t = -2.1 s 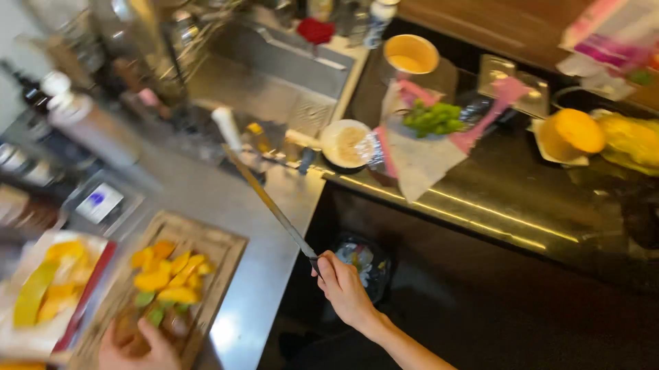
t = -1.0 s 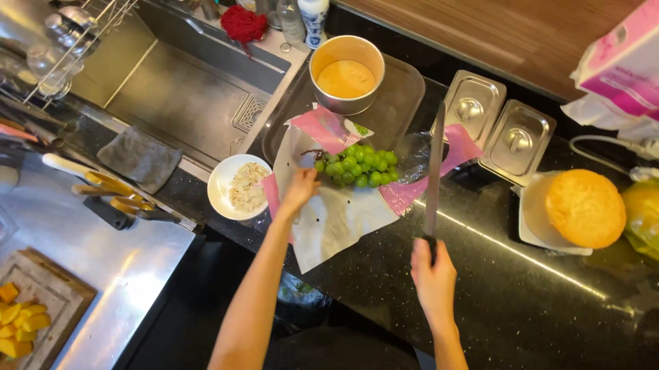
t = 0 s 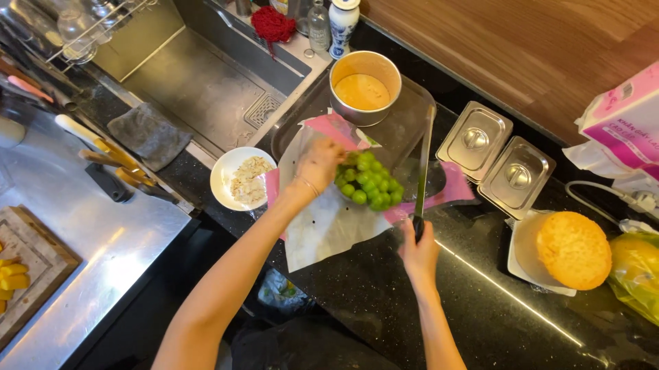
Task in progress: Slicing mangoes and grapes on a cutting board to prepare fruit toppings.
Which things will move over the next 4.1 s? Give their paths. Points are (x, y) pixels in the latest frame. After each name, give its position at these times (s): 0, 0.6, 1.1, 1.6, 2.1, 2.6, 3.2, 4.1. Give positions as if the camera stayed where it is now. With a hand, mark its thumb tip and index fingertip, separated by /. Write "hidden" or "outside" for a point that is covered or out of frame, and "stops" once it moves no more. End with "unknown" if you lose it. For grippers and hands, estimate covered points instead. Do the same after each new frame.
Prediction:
long serrated knife with black handle: (423, 177) (417, 165) (412, 159) (413, 140) (373, 135) (378, 156) (370, 180) (422, 177)
bunch of green grapes: (369, 181) (348, 182) (352, 180) (351, 183) (344, 188) (359, 191) (359, 194) (355, 196)
left hand: (341, 162)/(341, 158) (301, 166)/(308, 163) (325, 188)/(322, 168) (332, 208)/(330, 195) (320, 216)/(326, 205) (345, 179)/(350, 168) (363, 193)/(364, 182) (348, 171)/(348, 170)
right hand: (407, 222)/(408, 227) (399, 215)/(405, 209) (393, 210)/(397, 204) (377, 185)/(390, 192) (369, 190)/(375, 176) (362, 203)/(371, 190) (360, 203)/(369, 191) (369, 201)/(378, 201)

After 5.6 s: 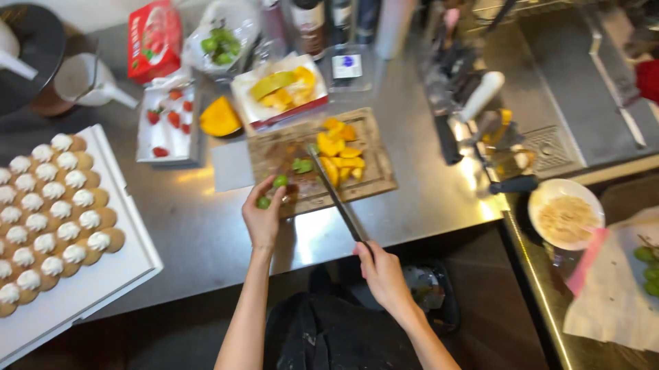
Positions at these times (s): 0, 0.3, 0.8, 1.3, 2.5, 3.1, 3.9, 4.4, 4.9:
long serrated knife with black handle: (338, 202) (306, 197) (302, 199) (291, 183) (296, 197) (290, 180) (488, 202) (291, 192) (302, 185)
green grape: (280, 182) (285, 177) (287, 178) (287, 178) (286, 180) (289, 179) (296, 179) stops
green grape: (264, 202) (268, 193) hidden hidden hidden hidden hidden (261, 179) (261, 173)
left hand: (282, 188)/(273, 176) (285, 185)/(277, 174) (283, 186)/(281, 174) (282, 187)/(279, 174) (282, 187)/(278, 178) (281, 185)/(278, 176) (384, 260)/(396, 256) (266, 186)/(253, 172) (264, 185)/(248, 165)
right hand: (361, 245)/(356, 252) (321, 232)/(330, 238) (318, 240)/(332, 250) (304, 218)/(319, 230) (307, 239)/(324, 249) (303, 219)/(318, 230) (471, 274)/(446, 278) (309, 230)/(313, 239) (317, 230)/(323, 238)

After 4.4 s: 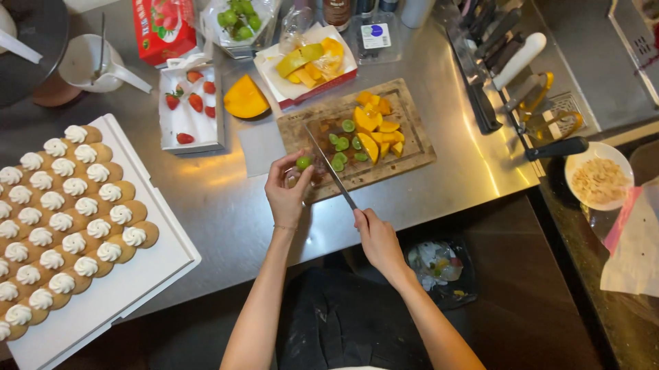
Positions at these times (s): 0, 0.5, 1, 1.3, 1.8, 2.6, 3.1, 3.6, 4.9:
long serrated knife with black handle: (334, 175) (343, 167) (335, 169) (333, 175) (324, 164) (332, 176) (339, 174) (338, 175) (372, 180)
green grape: (304, 162) (309, 156) (320, 162) (321, 161) (322, 160) (322, 159) (328, 156) (329, 154) (339, 153)
left hand: (310, 170)/(294, 156) (312, 168)/(293, 149) (319, 170)/(312, 159) (320, 172)/(317, 156) (320, 171)/(316, 157) (322, 169)/(315, 160) (323, 166)/(321, 157) (324, 167)/(322, 157) (298, 170)/(296, 159)
right hand: (358, 212)/(359, 221) (364, 211)/(368, 219) (357, 215)/(365, 223) (355, 218)/(364, 227) (341, 198)/(353, 208) (354, 222)/(365, 229) (359, 218)/(369, 226) (358, 219)/(369, 228) (377, 201)/(381, 205)

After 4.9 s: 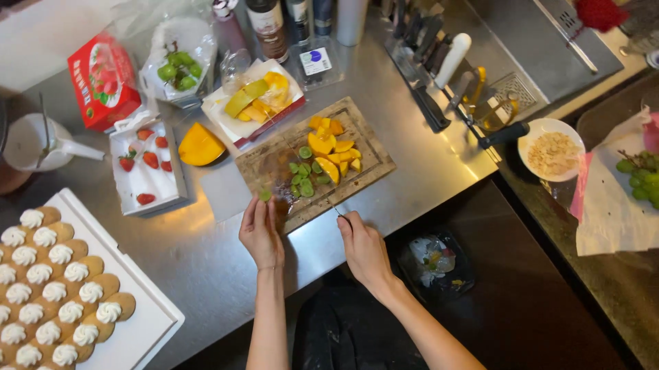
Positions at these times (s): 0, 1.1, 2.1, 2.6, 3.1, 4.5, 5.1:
long serrated knife with black handle: (332, 201) outside outside outside outside outside outside
bunch of green grapes: (641, 177) outside outside outside (657, 215) (648, 188) (649, 188)
left hand: (260, 206)/(258, 196) (658, 155)/outside outside outside outside (650, 192)/outside (644, 180)/outside
right hand: (340, 222)/(347, 224) outside outside outside outside outside outside

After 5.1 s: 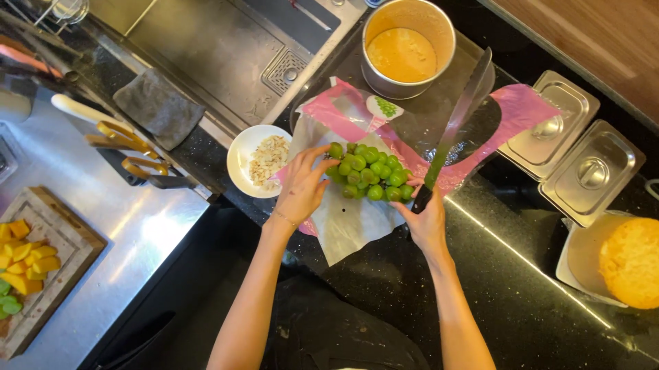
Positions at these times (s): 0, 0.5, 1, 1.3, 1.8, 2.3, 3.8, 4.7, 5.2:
long serrated knife with black handle: (453, 132) (436, 132) (440, 132) (440, 134) (439, 134) (446, 157) (7, 339) (20, 332) (1, 337)
green grape: hidden hidden hidden hidden (352, 133) (309, 183) outside outside outside
left hand: (327, 186)/(335, 163) (341, 176)/(346, 159) (357, 171)/(357, 155) (357, 168)/(359, 153) (352, 132)/(352, 139) (295, 214)/(299, 177) outside outside outside
right hand: (392, 203)/(413, 191) (386, 204)/(409, 189) (388, 202)/(411, 190) (388, 202)/(412, 189) (388, 200)/(412, 186) (407, 219)/(417, 213) (35, 369)/(68, 361) (47, 361)/(80, 354) (28, 369)/outside

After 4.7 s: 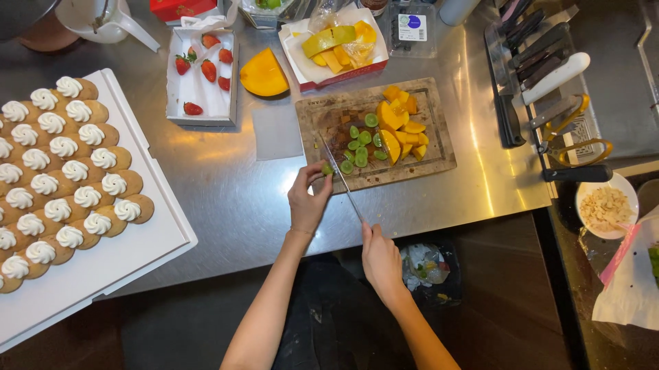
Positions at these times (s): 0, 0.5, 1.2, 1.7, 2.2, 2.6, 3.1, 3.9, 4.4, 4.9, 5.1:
long serrated knife with black handle: (344, 183) (351, 180) (345, 181) (336, 162) (343, 182) (427, 177) (544, 235) outside outside outside outside
bunch of green grapes: (655, 262) (655, 262) (655, 262) (655, 262) (655, 262) (655, 262) (655, 262) outside outside outside outside
green grape: (327, 170) (328, 164) (339, 168) (336, 166) (324, 147) (326, 138) (326, 138) hidden hidden hidden hidden
left hand: (332, 177)/(323, 164) (332, 172)/(327, 148) (336, 177)/(332, 165) (335, 175)/(334, 162) (329, 155)/(322, 142) (356, 176)/(343, 153) (376, 193)/(365, 184) outside outside outside outside
right hand: (365, 226)/(371, 237) (370, 225)/(364, 242) (366, 228)/(371, 238) (353, 204)/(360, 218) (363, 229)/(366, 242) (432, 238)/(412, 251) (535, 289)/(504, 294) outside outside outside outside

